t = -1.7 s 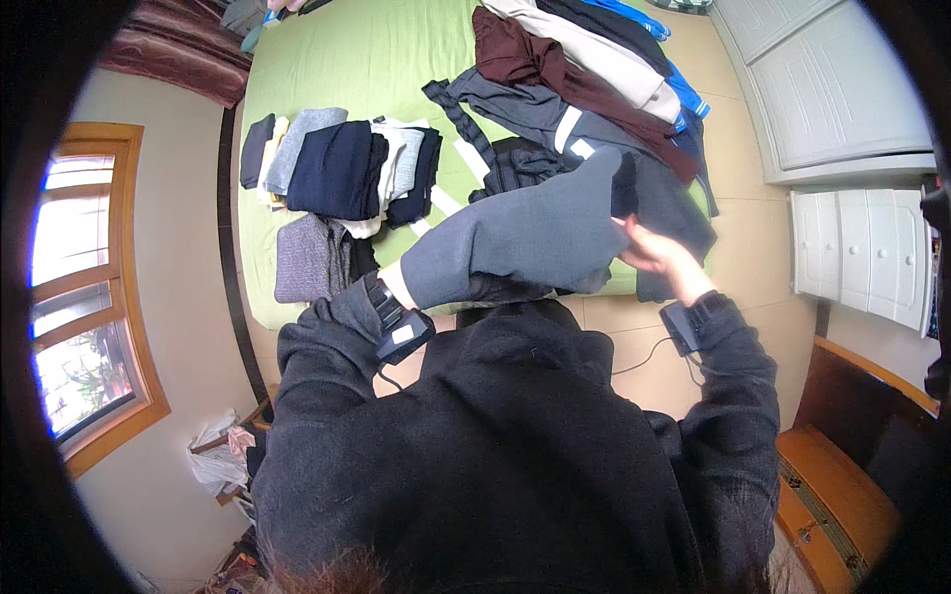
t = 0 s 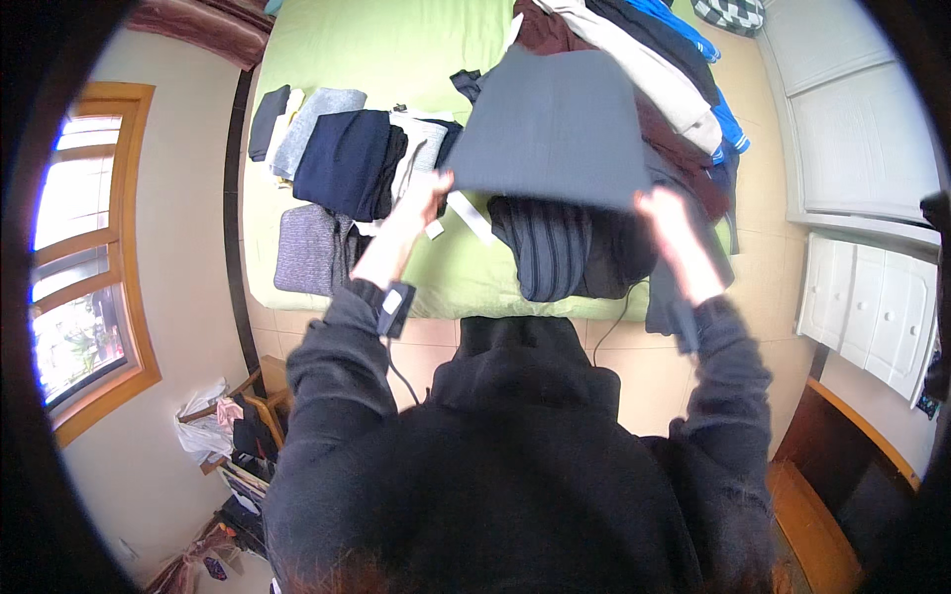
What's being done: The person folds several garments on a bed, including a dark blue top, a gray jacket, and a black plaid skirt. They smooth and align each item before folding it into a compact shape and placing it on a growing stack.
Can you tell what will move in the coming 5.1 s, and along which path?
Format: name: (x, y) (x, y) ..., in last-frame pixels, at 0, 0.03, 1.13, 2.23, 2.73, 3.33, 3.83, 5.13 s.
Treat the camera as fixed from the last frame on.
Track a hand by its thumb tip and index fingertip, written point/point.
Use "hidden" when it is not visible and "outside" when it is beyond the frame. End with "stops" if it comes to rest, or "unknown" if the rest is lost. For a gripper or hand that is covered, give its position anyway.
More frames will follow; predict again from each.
plain gray top: (550, 131) (549, 142) (539, 195) (541, 147) (535, 142) (514, 101) (471, 64) (479, 109)
dark striped sweater: (542, 245) (542, 245) (542, 245) (542, 245) (542, 245) (542, 245) (542, 245) (519, 183)
left hand: (449, 169)/(453, 161) (456, 195)/(458, 188) (464, 282)/(474, 276) (494, 168)/(478, 161) (504, 181)/(486, 194) (493, 147)/(494, 147) (435, 99)/(412, 89) (433, 256)/(435, 257)
right hand: (640, 186)/(645, 194) (628, 209)/(636, 219) (612, 289)/(607, 281) (605, 181)/(620, 178) (601, 183)/(628, 183) (573, 141)/(594, 140) (528, 68)/(539, 57) (560, 217)/(574, 204)

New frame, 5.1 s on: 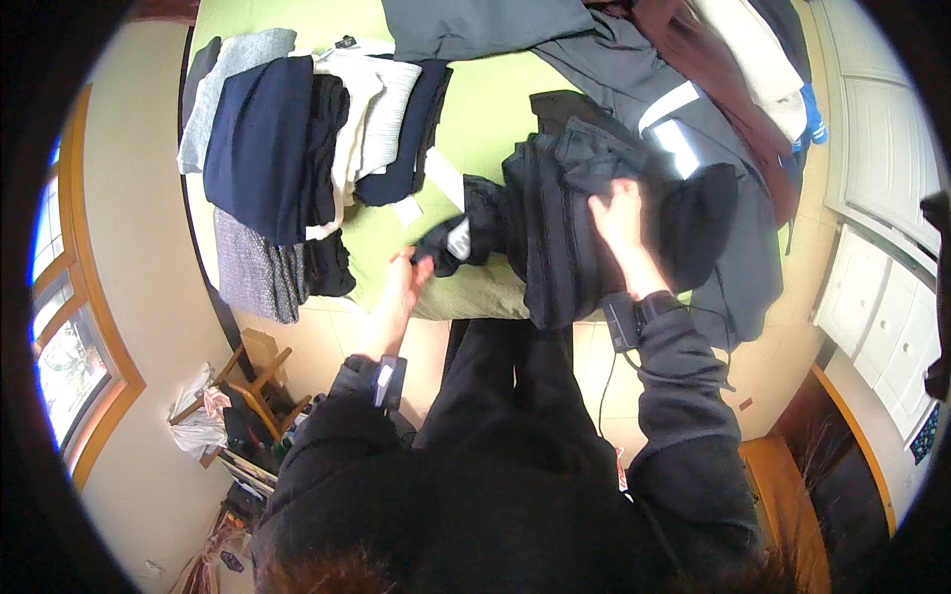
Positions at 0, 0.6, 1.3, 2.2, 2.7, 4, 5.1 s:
dark striped sweater: (565, 223) (636, 222) (575, 237) (582, 233) (613, 253) hidden outside
left hand: (411, 246)/(414, 244) (557, 252)/(519, 231) (569, 291)/(578, 262) (581, 294)/(578, 269) (541, 234)/(550, 216) unknown
right hand: (590, 199)/(611, 181) (794, 263)/(780, 238) (607, 231)/(608, 209) (601, 251)/(617, 229) (684, 274)/(685, 267) unknown

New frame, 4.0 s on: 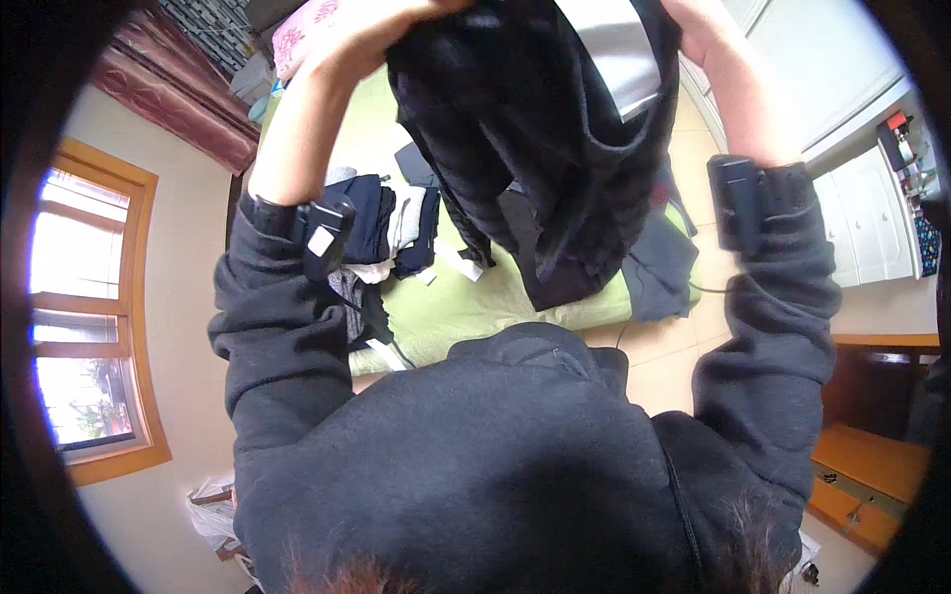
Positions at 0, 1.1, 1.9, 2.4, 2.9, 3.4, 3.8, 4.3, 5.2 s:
dark striped sweater: (528, 119) (492, 184) (476, 174) (494, 175) (488, 161) (476, 168) (480, 178) (487, 192) (461, 219)
left hand: outside (446, 130)/(461, 119) (439, 108)/(457, 108) (458, 104)/(482, 92) (373, 89)/(382, 71) (415, 92)/(430, 76) (438, 124)/(461, 107) (456, 189)/(460, 176) (403, 184)/(415, 190)
right hand: outside (559, 105)/(552, 108) (514, 127)/(504, 124) (524, 127)/(530, 116) (658, 178)/(657, 170) (580, 98)/(577, 69) (492, 188)/(490, 149) (536, 177)/(541, 164) (524, 232)/(531, 205)

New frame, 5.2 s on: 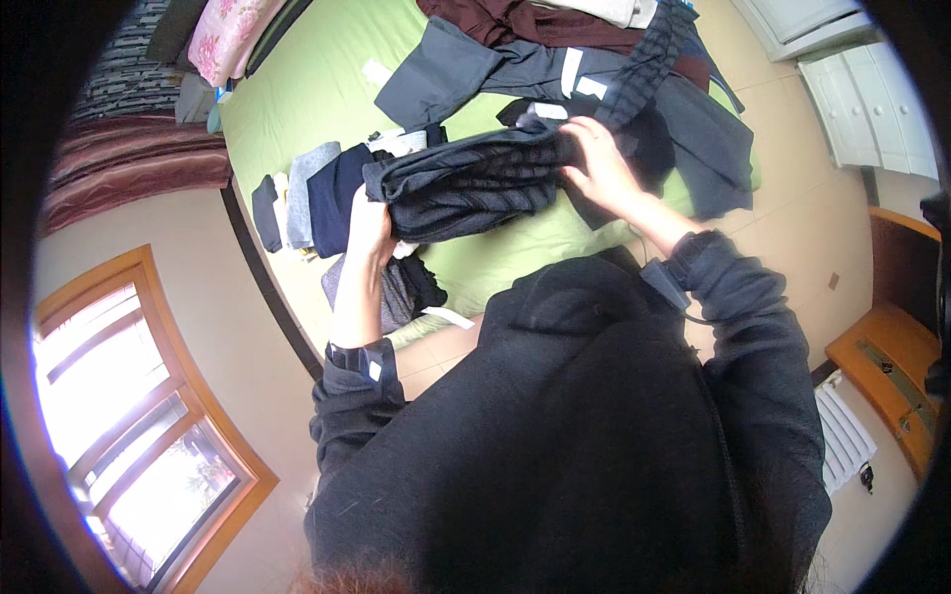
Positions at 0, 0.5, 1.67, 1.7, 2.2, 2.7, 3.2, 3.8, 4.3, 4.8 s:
dark striped sweater: (483, 178) (462, 189) (494, 225) (494, 225) (495, 220) (498, 226) (480, 167) (422, 38) (486, 20) (575, 180)
left hand: (388, 166)/(408, 163) (371, 194)/(393, 179) (469, 319)/(519, 291) (466, 319)/(516, 292) (442, 302)/(500, 284) (455, 307)/(502, 281) (376, 177)/(389, 162) unknown
right hand: (568, 165)/(568, 130) (516, 173)/(510, 153) (567, 197)/(537, 206) (574, 198)/(546, 207) (595, 217)/(562, 206) (567, 229)/(552, 227) (620, 88)/(616, 82) unknown

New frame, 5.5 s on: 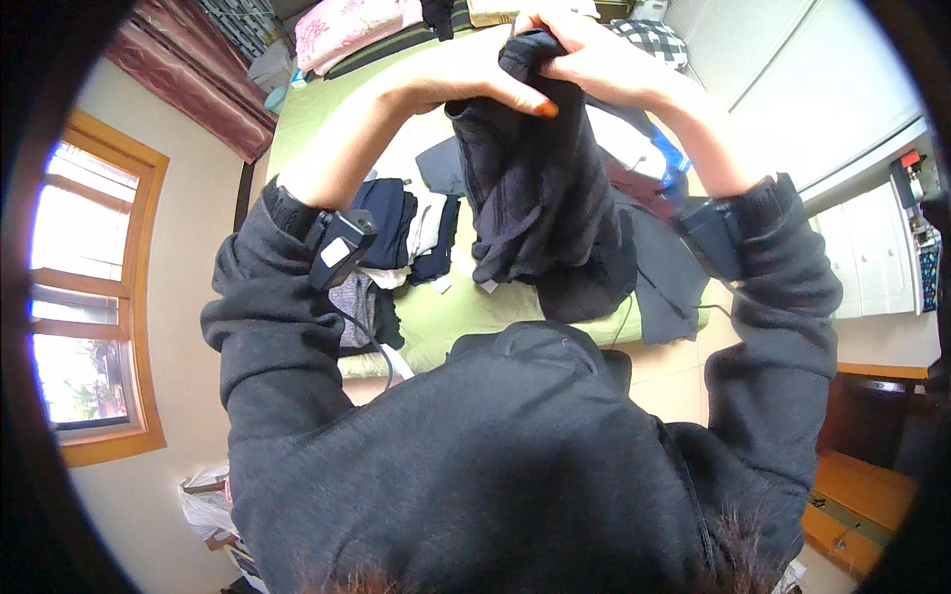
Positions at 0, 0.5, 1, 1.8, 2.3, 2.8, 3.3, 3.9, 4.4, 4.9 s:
dark striped sweater: (532, 178) (512, 152) (487, 139) (445, 193) (405, 247) (410, 246) (429, 198) (486, 102) (537, 46) (548, 55)
left hand: (539, 107)/(545, 64) (502, 45)/(522, 33) (420, 27)/(437, 9) (361, 105)/(368, 129) (246, 164)/(252, 164) (278, 179)/(282, 181) (295, 124)/(344, 138) (355, 21)/(364, 6) outside outside
right hand: (549, 67)/(521, 35) (511, 148)/(534, 98) (577, 209)/(571, 215) (535, 266)/(529, 261) (495, 315)/(473, 294) (502, 261)/(494, 248) (569, 180)/(561, 172) (687, 102)/(687, 86) (735, 75)/(738, 70) (783, 73)/(787, 66)

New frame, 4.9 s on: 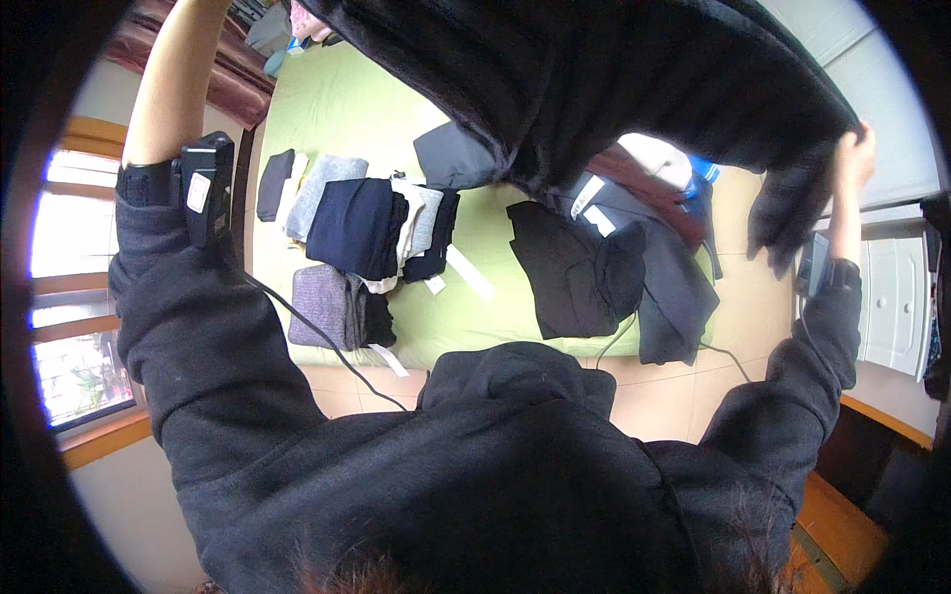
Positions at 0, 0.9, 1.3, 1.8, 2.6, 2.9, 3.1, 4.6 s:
dark striped sweater: (557, 74) (591, 66) (504, 275) (495, 299) (494, 277) (493, 273) (492, 272) (496, 265)
left hand: outside outside (407, 363)/(420, 349) (461, 428)/(475, 421) (464, 416)/(479, 404) (465, 380)/(490, 364) (466, 383)/(485, 377) (463, 340)/(474, 317)
right hand: (853, 126)/(858, 117) (827, 146)/(831, 137) (734, 296)/(731, 282) (668, 265)/(668, 250) (502, 339)/(488, 320) (504, 352)/(498, 334) (478, 353)/(472, 327) (527, 340)/(514, 318)

